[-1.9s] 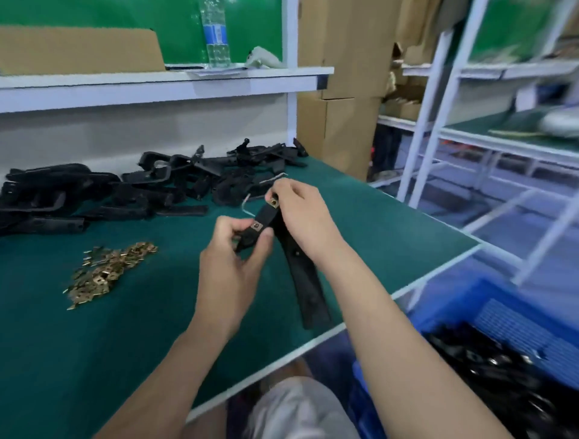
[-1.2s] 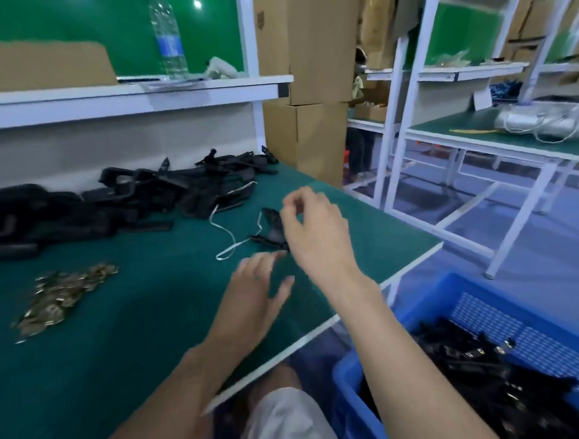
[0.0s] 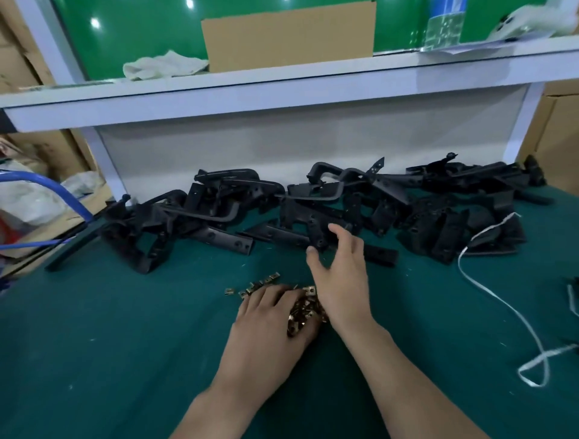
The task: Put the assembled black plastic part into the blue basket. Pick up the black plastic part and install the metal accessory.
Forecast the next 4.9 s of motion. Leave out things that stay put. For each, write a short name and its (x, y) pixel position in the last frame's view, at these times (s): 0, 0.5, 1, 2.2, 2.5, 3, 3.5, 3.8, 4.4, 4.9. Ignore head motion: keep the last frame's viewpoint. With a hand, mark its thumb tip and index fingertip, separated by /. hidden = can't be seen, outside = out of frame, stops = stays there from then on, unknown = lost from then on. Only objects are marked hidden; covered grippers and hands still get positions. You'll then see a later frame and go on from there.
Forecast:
black plastic bracket: (373, 254) (353, 233) (388, 298) (377, 343) (374, 348) (373, 350) (372, 350) (372, 351) (371, 354) (367, 357)
small brass clip: hidden hidden hidden (350, 336) (351, 336) (363, 343) (360, 338) (363, 340) stops
left hand: (316, 315)/(306, 287) (303, 309)/(301, 305) (302, 313)/(299, 310) (349, 349)/(355, 328) (352, 348)/(355, 328) (354, 340)/(367, 366) (351, 343)/(363, 332) (358, 352)/(361, 326) (359, 353)/(357, 323) (357, 351)/(352, 316)
right hand: (310, 246)/(328, 225) (340, 223)/(345, 216) (391, 327)/(379, 298) (391, 343)/(384, 266) (389, 349)/(376, 271) (385, 350)/(372, 274) (380, 354)/(370, 277) (382, 355)/(368, 278) (384, 358)/(362, 283) (389, 365)/(355, 290)

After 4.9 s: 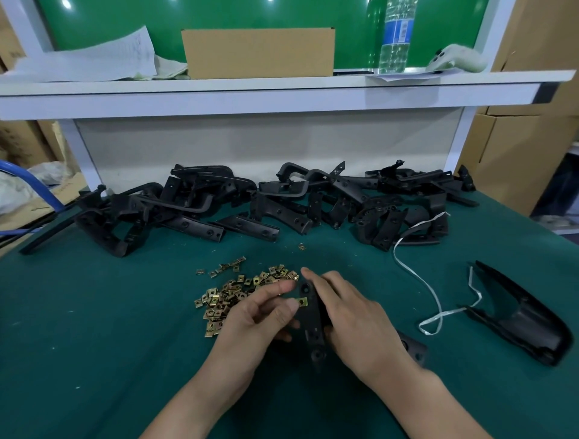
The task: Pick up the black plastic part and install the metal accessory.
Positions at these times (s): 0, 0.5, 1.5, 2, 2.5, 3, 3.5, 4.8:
black plastic bracket: (313, 322) (311, 325) (320, 318) (323, 312) stops
small brass clip: (302, 301) (302, 304) (314, 296) (318, 292) stops
left hand: (295, 305)/(296, 282) (293, 304)/(300, 285) (225, 278)/(227, 266) (254, 305)/(245, 285) (249, 300)/(247, 297) (238, 289)/(236, 291) (242, 291)/(240, 290) (281, 293)/(293, 312)
right hand: (326, 324)/(302, 266) (325, 324)/(297, 266) (339, 327)/(310, 270) (339, 320)/(315, 265) stops

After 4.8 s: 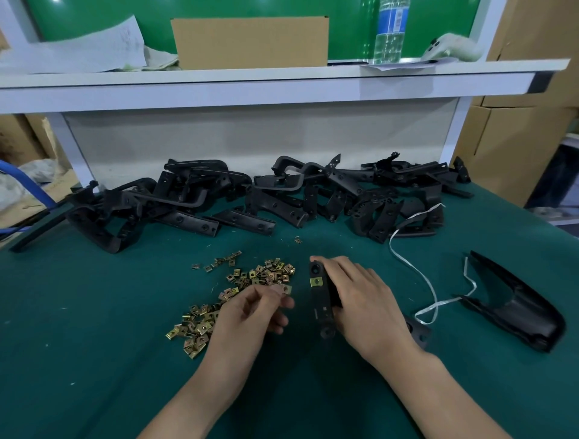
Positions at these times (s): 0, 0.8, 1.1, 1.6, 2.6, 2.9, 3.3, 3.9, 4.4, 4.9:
black plastic bracket: (322, 301) (321, 301) (321, 302) (321, 301) (324, 299) (323, 300) (316, 299) (314, 299) (308, 303) (308, 302)
small brass clip: (317, 281) (316, 282) (316, 283) (316, 282) (318, 279) (317, 281) (310, 277) (307, 280) (301, 284) (303, 282)
small brass clip: (286, 289) (285, 293) (280, 287) (275, 281) (312, 309) (313, 313) (306, 308) stops
left hand: (277, 286)/(289, 304) (275, 290)/(283, 300) (276, 286)/(280, 290) (266, 283)/(279, 282) (307, 318)/(311, 306) (308, 318)/(312, 311) (303, 314)/(303, 296) (302, 311)/(314, 290) (301, 314)/(314, 320) (296, 311)/(320, 313)
right hand: (335, 309)/(312, 259) (334, 309)/(312, 259) (334, 309)/(311, 260) (332, 310)/(311, 261) (326, 305)/(314, 256) (321, 311)/(313, 254) (323, 311)/(312, 254) (317, 330)/(306, 262) (294, 326)/(295, 260) (309, 315)/(306, 259)

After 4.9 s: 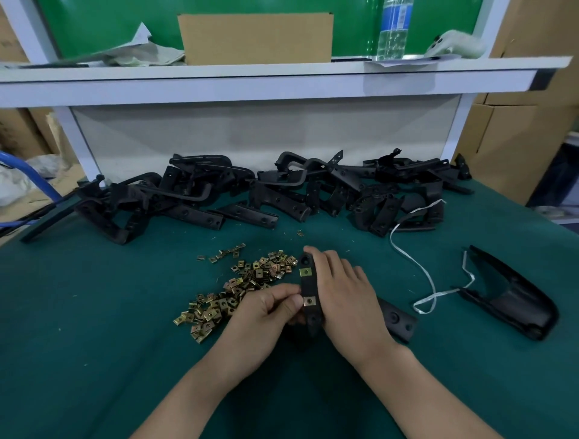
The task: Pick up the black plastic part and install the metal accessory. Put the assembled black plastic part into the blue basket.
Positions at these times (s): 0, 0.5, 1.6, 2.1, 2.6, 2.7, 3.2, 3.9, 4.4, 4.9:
black plastic bracket: (310, 291) (386, 296) outside hidden hidden hidden hidden hidden hidden hidden
small brass clip: (306, 272) (391, 279) outside hidden hidden hidden hidden hidden hidden hidden
small brass clip: (309, 300) (373, 312) outside hidden hidden hidden hidden hidden hidden hidden
left hand: (299, 298)/(322, 300) (392, 321)/(385, 306) outside unknown
right hand: (311, 305)/(309, 250) (394, 285)/(408, 234) outside unknown

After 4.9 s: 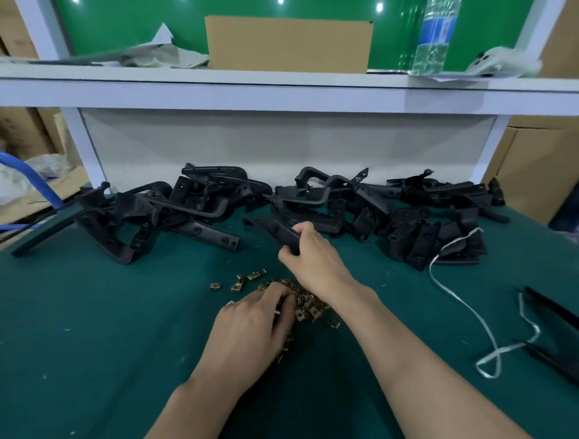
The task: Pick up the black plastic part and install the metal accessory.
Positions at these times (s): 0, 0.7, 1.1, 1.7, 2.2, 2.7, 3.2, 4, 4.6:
black plastic bracket: (280, 232) (407, 255) (414, 288) (381, 317) (372, 325) (362, 334) (367, 353) (377, 357) (374, 359)
small brass clip: hidden hidden (324, 313) (336, 322) (339, 329) (345, 330) (355, 339) (347, 344) (361, 345)
left hand: (289, 302)/(289, 303) (281, 314)/(284, 310) (315, 319)/(339, 304) (332, 335)/(333, 318) (337, 339)/(342, 324) (340, 338)/(343, 334) (352, 345)/(352, 340) (348, 342)/(364, 354) (355, 337)/(378, 342)
right hand: (282, 245)/(292, 232) (442, 286)/(399, 292) (438, 307)/(415, 295) (424, 315)/(438, 342) (418, 319)/(435, 344) (409, 322)/(422, 341) (373, 317)/(347, 298) (404, 317)/(384, 336) (395, 319)/(382, 336)

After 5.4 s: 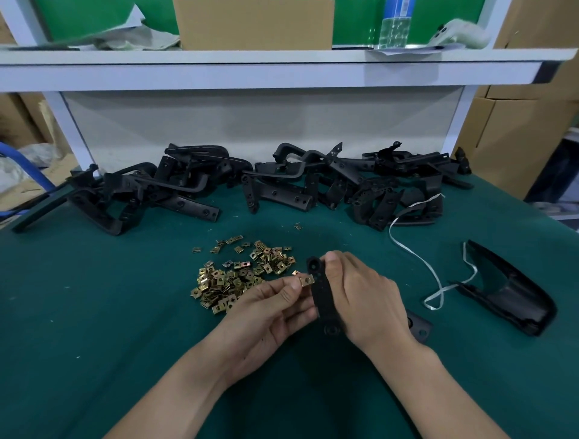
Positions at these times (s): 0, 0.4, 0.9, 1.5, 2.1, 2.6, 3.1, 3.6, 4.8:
black plastic bracket: (324, 298) (319, 301) (319, 299) (326, 297) (329, 295) (331, 293) (333, 293) (332, 292) (337, 288)
small brass clip: (307, 281) (308, 282) (310, 280) (318, 278) (322, 276) (324, 274) (326, 273) (325, 273) (330, 268)
small brass clip: hidden hidden hidden hidden hidden (220, 242) (242, 242) (259, 246) (311, 286)
left hand: (302, 284)/(322, 282) (302, 283)/(323, 284) (300, 276)/(317, 286) (268, 287)/(257, 274) (233, 257)/(221, 277) (218, 250)/(221, 241) (238, 250)/(243, 229) (254, 249)/(258, 243) (304, 292)/(311, 283)
right hand: (329, 259)/(326, 275) (326, 261)/(318, 269) (328, 260)/(318, 265) (336, 256)/(329, 267) (339, 255)/(331, 266) (343, 255)/(332, 265) (344, 255)/(335, 265) (343, 254)/(335, 266) (349, 251)/(341, 264)

